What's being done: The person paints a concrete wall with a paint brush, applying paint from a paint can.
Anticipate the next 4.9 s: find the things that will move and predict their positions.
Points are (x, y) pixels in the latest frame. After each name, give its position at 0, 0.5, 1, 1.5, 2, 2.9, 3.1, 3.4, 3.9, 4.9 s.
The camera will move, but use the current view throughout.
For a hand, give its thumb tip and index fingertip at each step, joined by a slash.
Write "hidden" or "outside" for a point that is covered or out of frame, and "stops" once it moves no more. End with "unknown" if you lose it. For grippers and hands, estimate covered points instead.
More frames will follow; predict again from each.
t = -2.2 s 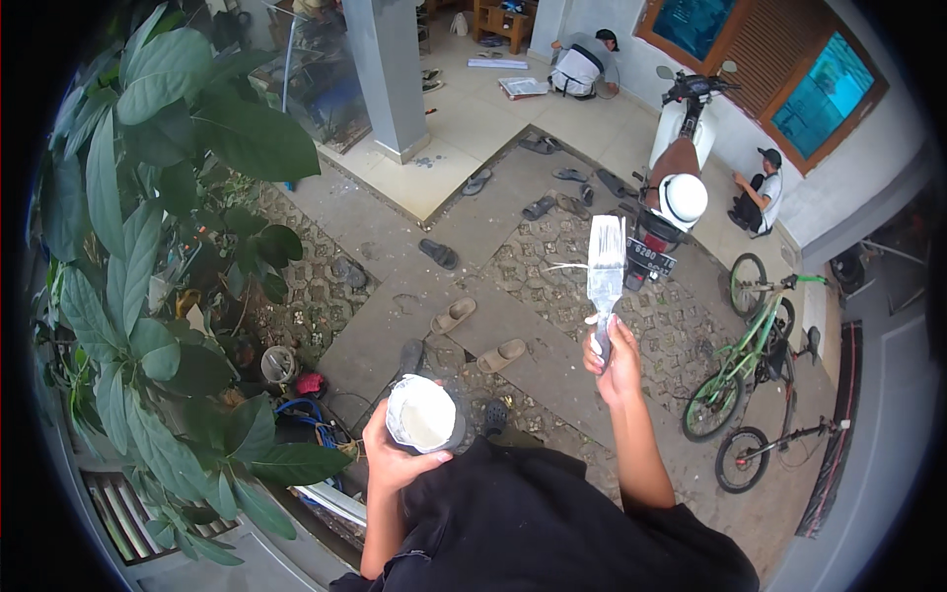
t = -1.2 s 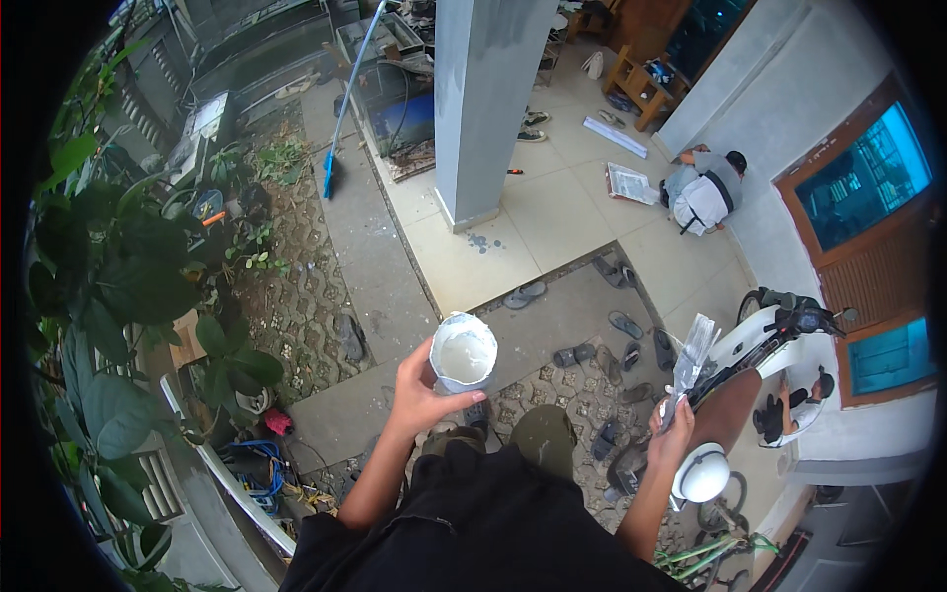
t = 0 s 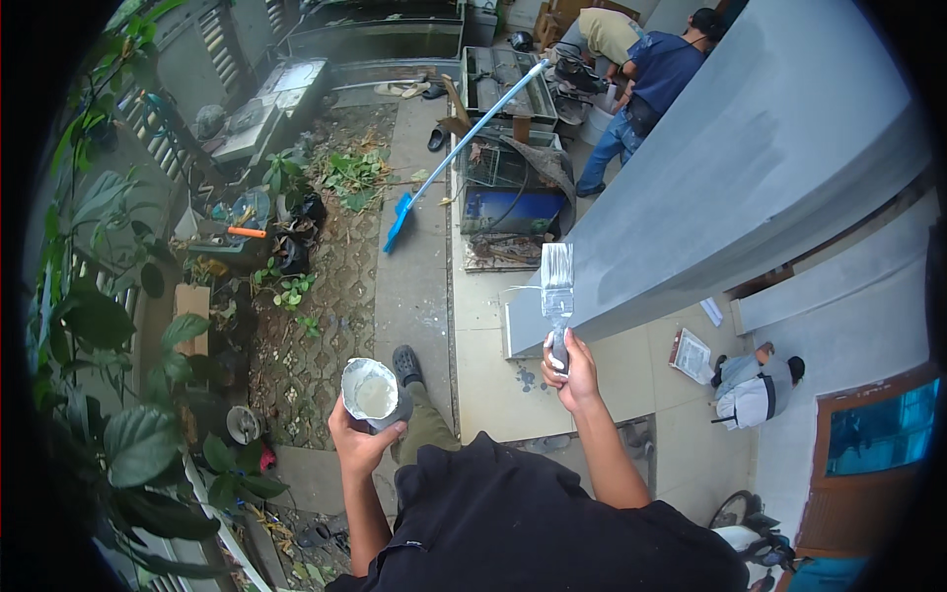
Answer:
small gray paint container: (376, 395) (363, 223) (323, 190) (342, 119) (343, 105) (320, 62) (318, 59) (318, 40) (325, 20) (310, 5)
paint brush with gray handle: (558, 306) (445, 204) (359, 177) (374, 101) (368, 86) (337, 45) (335, 43) (334, 28) (339, 4) outside
left hand: (402, 423)/(368, 381) (372, 248)/(360, 216) (339, 198)/(324, 182) (358, 122)/(338, 116) (354, 108)/(338, 104) (322, 64)/(320, 60) (321, 60)/(318, 58) (323, 40)/(316, 41) (330, 20)/(324, 20) (316, 4)/(310, 5)
right hand: (571, 329)/(549, 344) (461, 221)/(439, 248) (378, 173)/(388, 193) (393, 95)/(401, 107) (387, 77)/(394, 84) (349, 38)/(353, 42) (347, 36)/(351, 40) (346, 21)/(350, 25) outside/(353, 1) outside

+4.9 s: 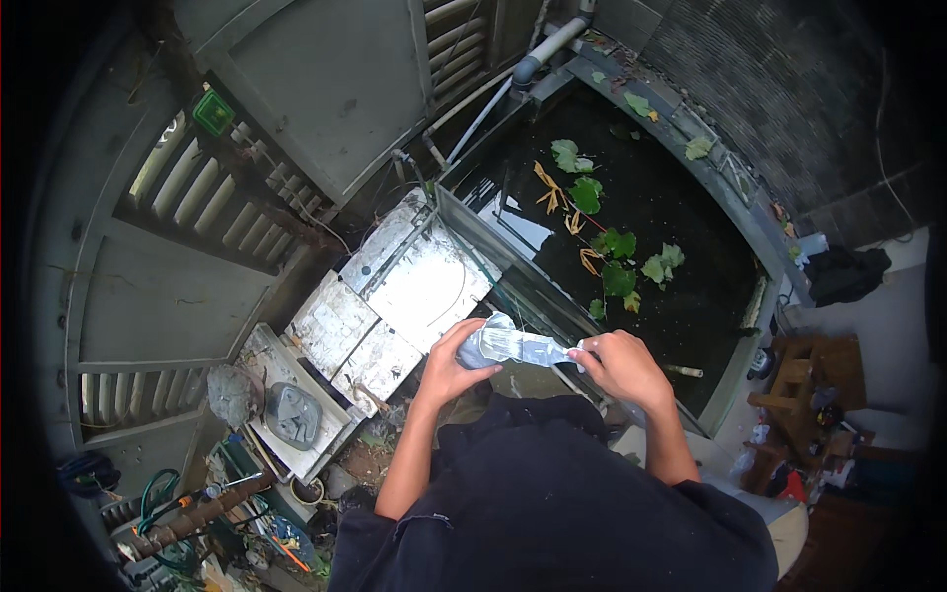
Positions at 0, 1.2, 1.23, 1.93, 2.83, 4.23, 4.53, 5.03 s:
small gray paint container: (482, 343) (357, 372) (354, 374) (334, 348) (338, 373) (342, 397) (336, 392) (343, 373)
paint brush with gray handle: (539, 351) outside outside outside outside outside (285, 15) outside
left hand: (497, 368)/(485, 326) (387, 353)/(339, 373) (385, 356)/(338, 377) (364, 335)/(314, 356) (369, 361)/(320, 381) (374, 379)/(322, 396) (369, 383)/(313, 396) (377, 365)/(313, 370)
right hand: (576, 351)/(588, 359) outside outside outside outside outside (309, 24)/(312, 22) (378, 14)/(382, 15)

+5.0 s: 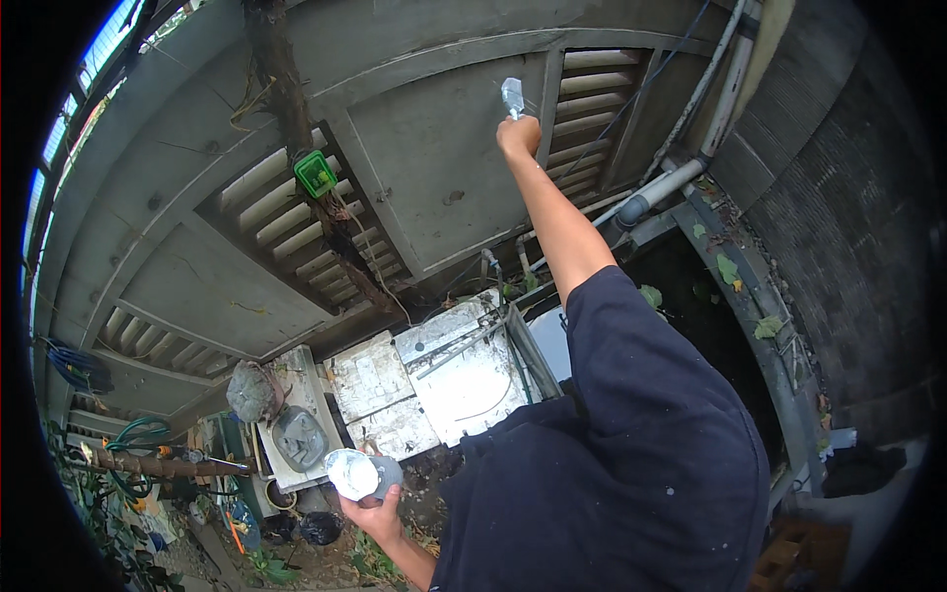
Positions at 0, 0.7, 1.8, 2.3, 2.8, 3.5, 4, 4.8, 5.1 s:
small gray paint container: (363, 475) (445, 376) (388, 417) (401, 448) (408, 462) (438, 385) (473, 379) (346, 439) (337, 497)
paint brush with gray handle: (513, 102) (320, 316) (466, 340) (422, 418) (405, 448) (496, 365) (536, 392) (482, 76) (456, 19)
left hand: (394, 483)/(337, 460) (459, 417)/(454, 345) (415, 431)/(374, 400) (422, 453)/(383, 435) (431, 465)/(386, 452) (460, 397)/(419, 371) (496, 395)/(464, 359) (372, 437)/(327, 442) (359, 484)/(325, 507)
right hand: (497, 120)/(501, 121) (355, 336)/(350, 314) (505, 349)/(496, 334) (464, 399)/(443, 397) (431, 427)/(427, 423) (530, 371)/(545, 360) (571, 405)/(579, 428) (501, 95)/(490, 107) (469, 43)/(474, 34)

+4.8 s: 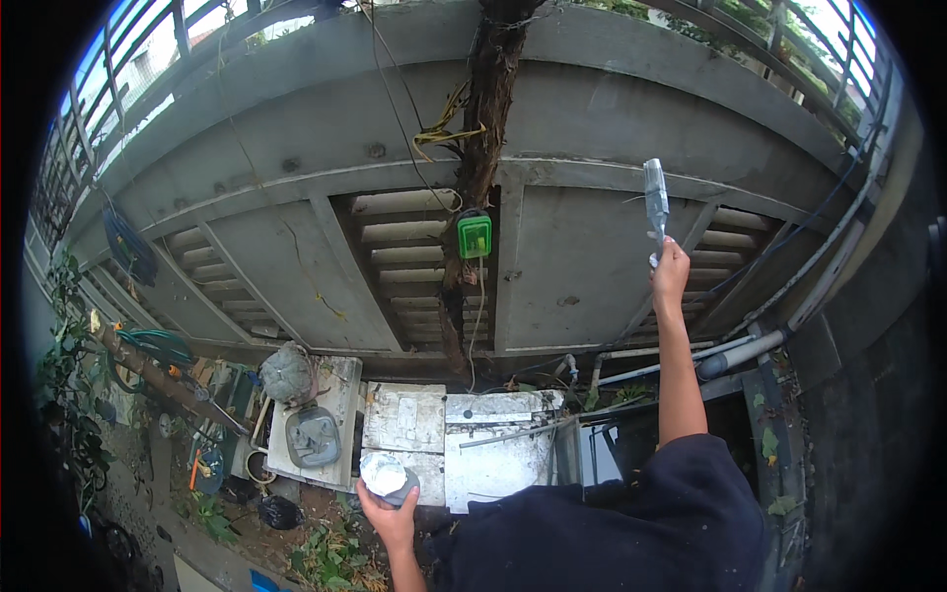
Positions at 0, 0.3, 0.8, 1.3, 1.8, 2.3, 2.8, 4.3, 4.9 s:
small gray paint container: (388, 480) (344, 519) (348, 489) (354, 503) (352, 490) (369, 460) (376, 480) (334, 524) (365, 481)
paint brush with gray handle: (657, 210) (658, 146) (635, 179) (666, 161) (600, 169) (709, 168) (571, 121) (720, 188) (552, 108)
left hand: (415, 490)/(366, 472) (373, 518)/(325, 520) (376, 496)/(325, 491) (384, 511)/(331, 496) (377, 495)/(329, 481) (397, 473)/(340, 455) (405, 496)/(345, 478) (362, 534)/(319, 521) (395, 496)/(336, 476)
right hand: (667, 237)/(652, 242) (662, 177)/(667, 169) (648, 209)/(652, 199) (660, 202)/(667, 187) (621, 197)/(622, 193) (709, 186)/(713, 181) (602, 148)/(600, 138) (721, 202)/(723, 201) (584, 133)/(584, 122)

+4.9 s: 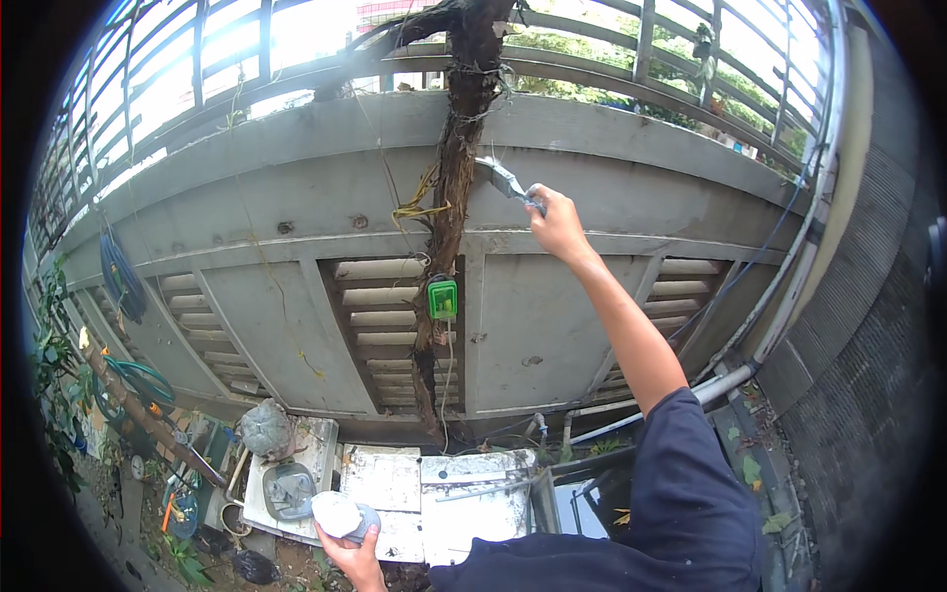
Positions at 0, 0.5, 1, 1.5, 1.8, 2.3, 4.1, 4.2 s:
small gray paint container: (345, 518) (346, 508) (344, 518) (333, 527) (344, 526) (334, 536) (338, 562) (338, 562)
paint brush with gray handle: (509, 185) (692, 207) (536, 158) (692, 202) (575, 176) (599, 178) (491, 239) (494, 239)
left hand: (375, 532)/(316, 513) (375, 524)/(318, 503) (380, 530)/(321, 503) (368, 539)/(309, 513) (377, 540)/(315, 511) (371, 546)/(310, 521) (374, 568)/(311, 544) (374, 568)/(311, 544)
right hand: (536, 205)/(536, 196) (677, 222)/(680, 221) (554, 188)/(556, 186) (683, 218)/(686, 217) (573, 199)/(578, 192) (615, 202)/(614, 203) (537, 263)/(532, 254) (541, 260)/(535, 250)

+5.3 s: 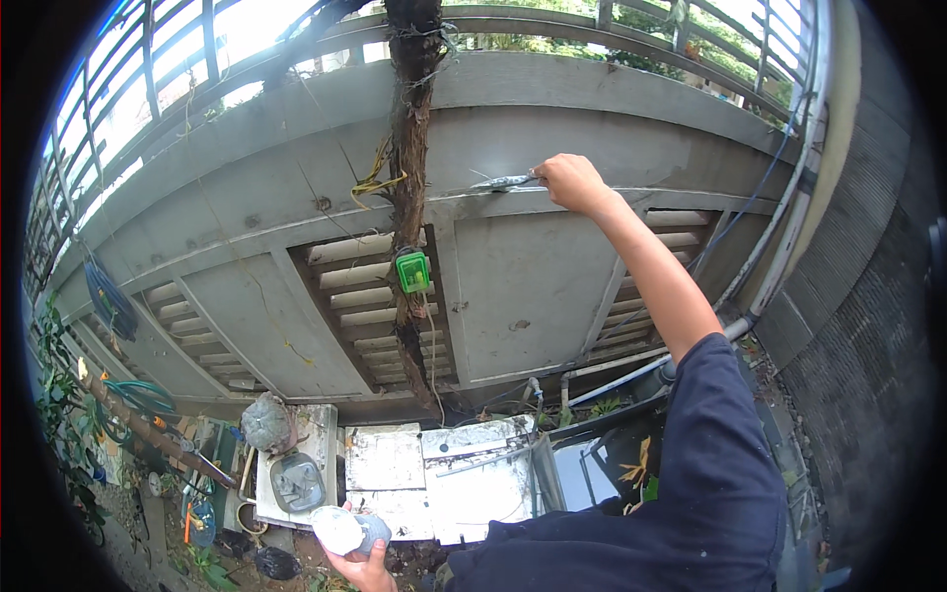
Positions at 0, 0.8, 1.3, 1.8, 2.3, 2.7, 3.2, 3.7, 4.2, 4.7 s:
small gray paint container: (348, 533) (347, 513) (327, 586) outside hidden hidden hidden outside outside (405, 533)
paint brush with gray handle: (512, 182) (490, 188) (411, 409) (372, 541) outside hidden hidden hidden outside (477, 533)
left hand: (381, 538)/(324, 517) (386, 528)/(322, 496) (358, 591)/(313, 585) outside unknown
right hand: (557, 182)/(546, 179) (527, 197)/(525, 198) (363, 296)/(360, 297) (391, 524)/(395, 524) outside unknown

